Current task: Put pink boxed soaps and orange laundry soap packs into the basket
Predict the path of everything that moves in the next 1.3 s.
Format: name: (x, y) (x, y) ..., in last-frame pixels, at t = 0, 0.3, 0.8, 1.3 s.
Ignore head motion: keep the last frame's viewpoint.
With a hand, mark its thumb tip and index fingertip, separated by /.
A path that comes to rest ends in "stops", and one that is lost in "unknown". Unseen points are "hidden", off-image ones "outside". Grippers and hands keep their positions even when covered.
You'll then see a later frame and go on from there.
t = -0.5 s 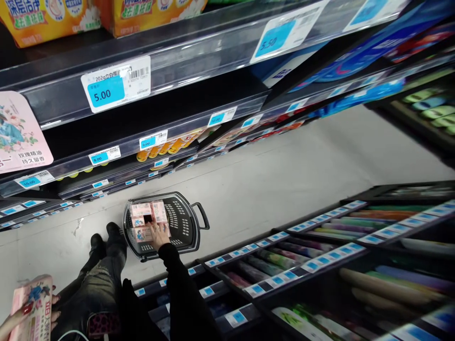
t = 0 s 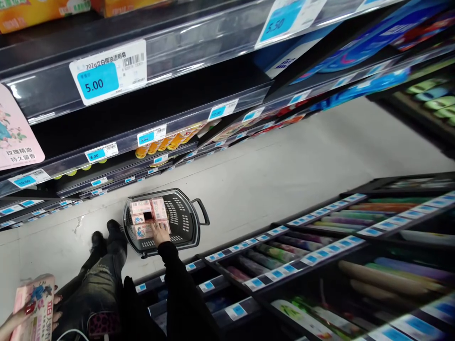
pink boxed soap (2): hidden hidden (12, 332) outside
right hand: (150, 232)/(151, 222) (147, 242)/(148, 230) outside/(13, 302) outside

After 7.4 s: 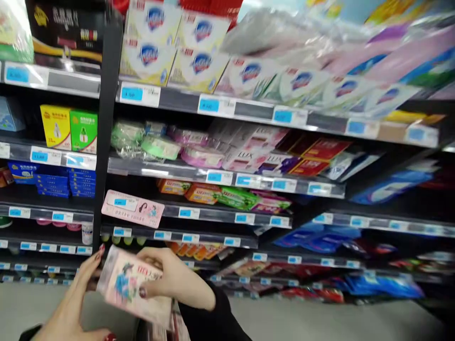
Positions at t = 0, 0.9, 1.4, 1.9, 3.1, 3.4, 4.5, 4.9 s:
pink boxed soap (3): (136, 287) (120, 300) (125, 325) (119, 313) (147, 325) (132, 301) (96, 305) (85, 306)
left hand: (104, 328)/(107, 263) (104, 290)/(104, 277) outside/(88, 320) (108, 303)/(116, 269) outside/(148, 287) (127, 336)/(116, 263) unknown
right hand: (137, 281)/(137, 263) (138, 309)/(135, 284) unknown

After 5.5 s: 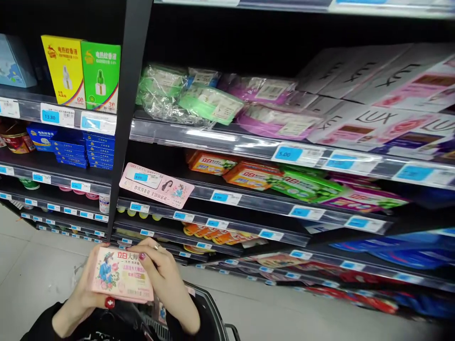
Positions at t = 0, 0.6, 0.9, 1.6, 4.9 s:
pink boxed soap (3): (122, 273) (113, 267) (101, 279) (123, 273) hidden
pink boxed soap (4): (144, 232) (117, 290) (123, 299) (108, 274) (182, 287)
left hand: (112, 298)/(105, 244) (101, 289)/(106, 248) (85, 294)/(97, 250) (116, 286)/(122, 253) unknown
right hand: (141, 249)/(127, 250) (125, 304)/(132, 243) (104, 325)/(118, 259) (123, 291)/(125, 249) (197, 284)/(200, 280)

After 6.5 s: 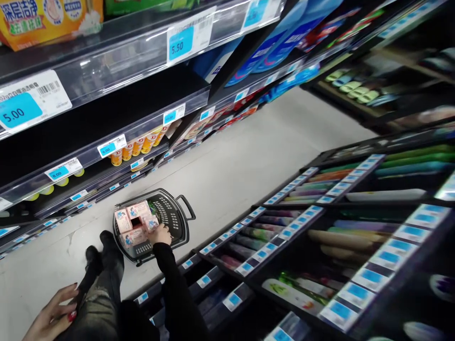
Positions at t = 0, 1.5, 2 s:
left hand: (70, 305)/(74, 286) (68, 301)/(73, 287) (61, 299)/(69, 286)
right hand: (149, 230)/(159, 228) (135, 238)/(139, 225) (133, 237)/(133, 230)

